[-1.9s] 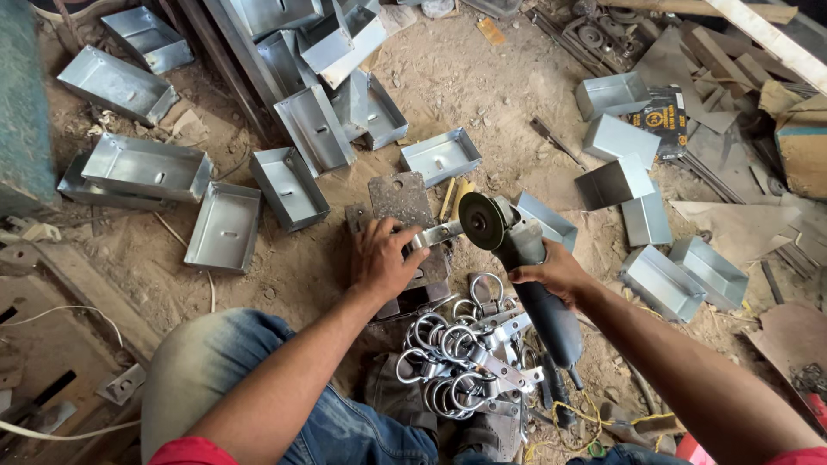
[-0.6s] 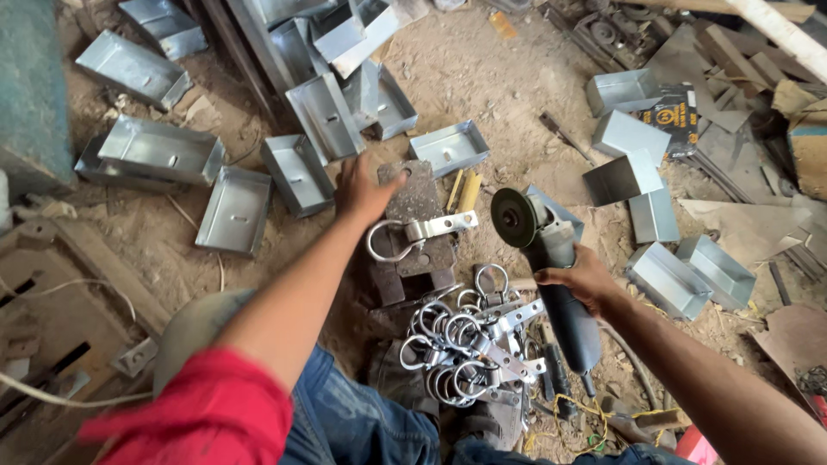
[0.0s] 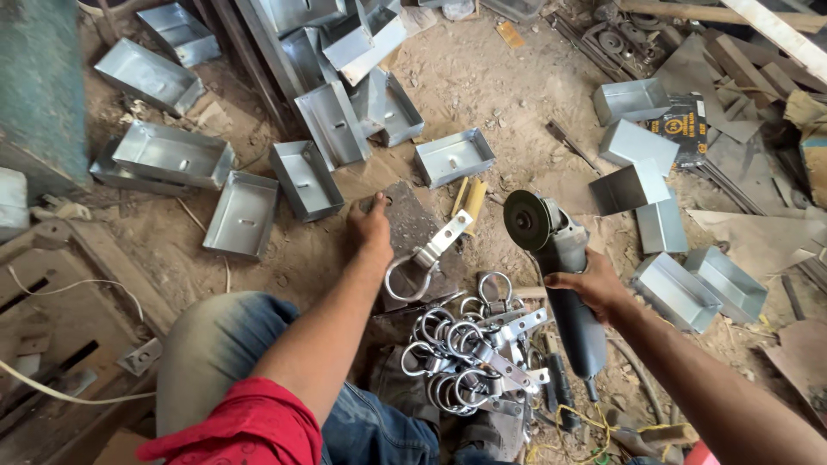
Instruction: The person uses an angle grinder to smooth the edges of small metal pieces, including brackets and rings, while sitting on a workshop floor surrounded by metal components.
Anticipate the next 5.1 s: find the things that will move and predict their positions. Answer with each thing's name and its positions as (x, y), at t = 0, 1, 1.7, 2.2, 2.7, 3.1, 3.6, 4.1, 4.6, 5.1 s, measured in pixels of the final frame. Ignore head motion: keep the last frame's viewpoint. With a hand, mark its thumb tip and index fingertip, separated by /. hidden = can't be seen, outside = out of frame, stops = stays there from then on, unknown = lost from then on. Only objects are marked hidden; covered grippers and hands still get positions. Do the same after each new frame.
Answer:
angle grinder: (561, 276) (553, 275) (552, 271) (543, 270) stops
shiny metal bracket with ring: (428, 254) (428, 254) (445, 249) (435, 246) (430, 244) (426, 240) (426, 240) (427, 242) (434, 244) (441, 245)
left hand: (381, 192)/(378, 198) (401, 194)/(394, 197) (449, 280)/(430, 239) (448, 264)/(432, 239) (451, 264)/(432, 238) (453, 265)/(432, 238) stops
right hand: (547, 282)/(557, 254) (540, 283)/(551, 256) (538, 282)/(547, 255) (529, 281)/(534, 247) stops

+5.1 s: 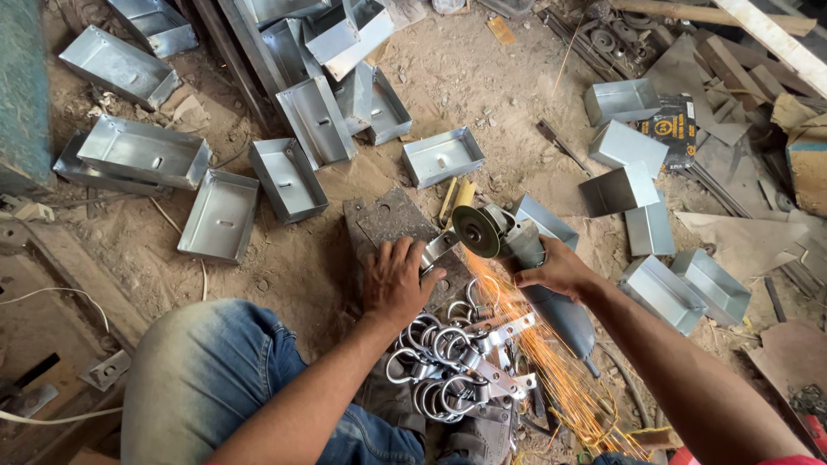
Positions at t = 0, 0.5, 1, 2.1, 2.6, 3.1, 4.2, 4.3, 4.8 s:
angle grinder: (531, 273) (530, 273) (528, 271) (526, 270) (527, 265) (526, 261) (531, 262) (529, 260) (527, 256)

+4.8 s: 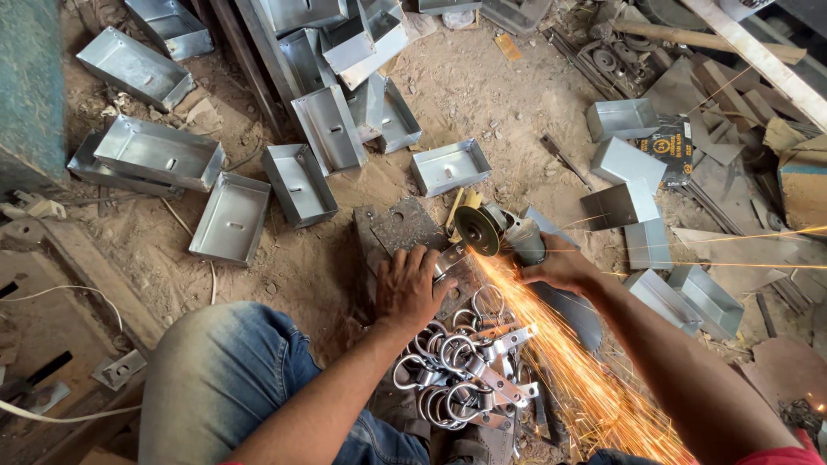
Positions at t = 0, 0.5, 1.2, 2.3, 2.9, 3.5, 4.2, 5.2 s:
angle grinder: (534, 266) (531, 264) (542, 278) (543, 277) (546, 278) (532, 261) (566, 288) (542, 278)
left hand: (454, 286)/(435, 254) (453, 286)/(434, 254) (454, 284)/(434, 252) (455, 286)/(434, 256) (455, 286)/(436, 255) (455, 288)/(436, 256) (440, 292)/(426, 259) (438, 264)/(430, 276)
right hand: (521, 280)/(525, 251) (519, 277)/(521, 243) (531, 293)/(537, 261) (531, 296)/(534, 265) (535, 293)/(541, 261) (518, 274)/(521, 247) (555, 299)/(559, 275) (531, 294)/(532, 260)

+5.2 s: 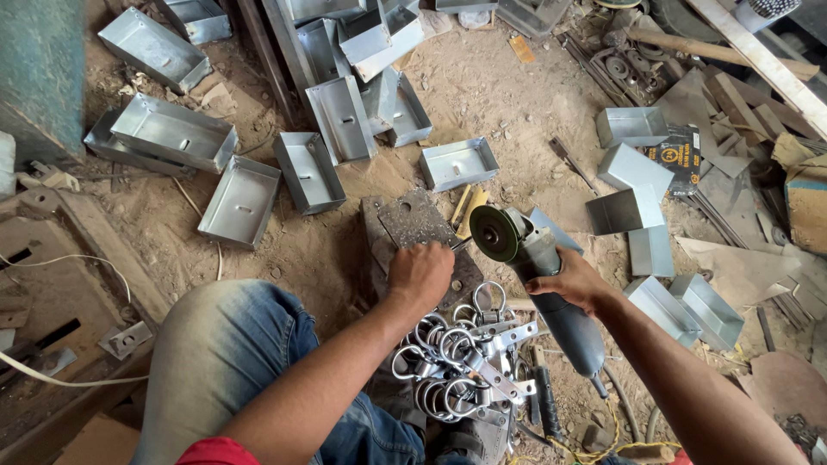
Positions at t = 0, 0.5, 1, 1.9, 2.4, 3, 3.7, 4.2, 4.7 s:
left hand: (440, 258)/(432, 270) (441, 260)/(435, 267) (441, 261)/(434, 271) (445, 283)/(431, 258) (444, 278)/(431, 252) (446, 279)/(434, 255) (449, 280)/(433, 260) stops

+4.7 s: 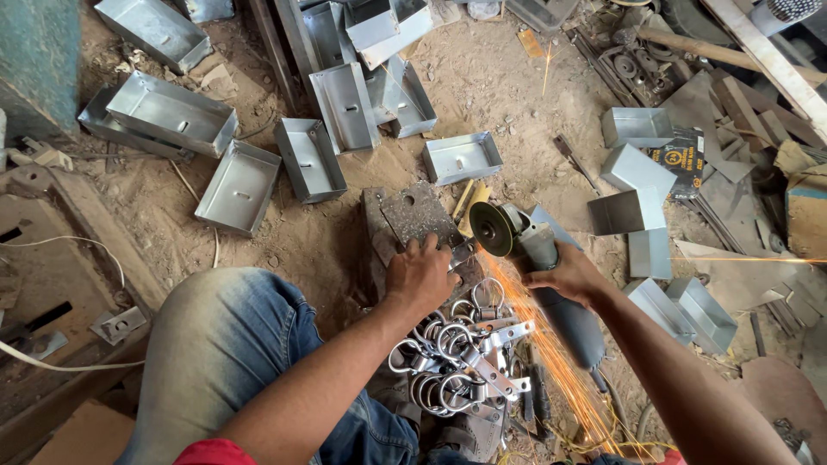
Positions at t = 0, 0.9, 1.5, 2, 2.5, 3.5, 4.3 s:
angle grinder: (543, 271) (550, 277) (548, 274) (544, 268) (552, 278) (552, 287) (633, 289)
shiny metal bracket with ring: (451, 257) (453, 255) (456, 258) (457, 258) (456, 259) (456, 260) (440, 240)
left hand: (455, 278)/(440, 260) (457, 278)/(443, 261) (459, 280)/(442, 260) (458, 280)/(443, 260) (459, 279)/(442, 261) (457, 281)/(439, 261) (442, 255)/(421, 230)
right hand: (526, 284)/(540, 256) (536, 292)/(545, 255) (535, 287)/(546, 251) (529, 278)/(538, 251) (540, 294)/(550, 262) (535, 300)/(553, 264) (623, 292)/(630, 280)

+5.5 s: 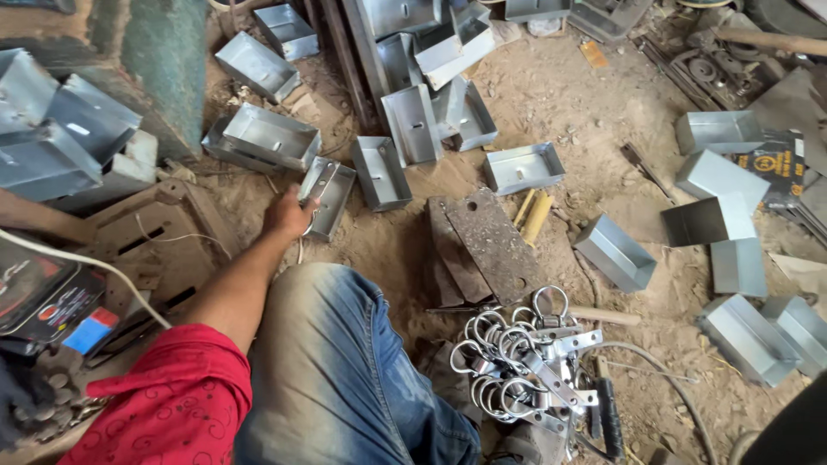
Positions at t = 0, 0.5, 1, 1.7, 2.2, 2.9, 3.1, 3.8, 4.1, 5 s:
angle grinder: hidden outside outside (799, 313) (747, 306) (608, 259) (603, 261) stops
shiny metal bracket with ring: (313, 196) (335, 199) stops
shiny metal bracket with ring: (539, 366) (539, 366) (541, 347) (510, 235) (514, 229) (508, 226) stops
left hand: (318, 199)/(297, 187) (466, 317)/(457, 301) (524, 336)/(533, 330) (496, 258)/(502, 217) (503, 256)/(502, 217) (503, 259)/(494, 226) (506, 258)/(496, 224) (507, 260)/(499, 230) stops
right hand: (760, 248)/(769, 239) (815, 305)/outside (807, 317)/outside (777, 312)/(797, 296) (728, 306)/(744, 288) (597, 271)/(599, 246) (590, 270)/(592, 245) stops

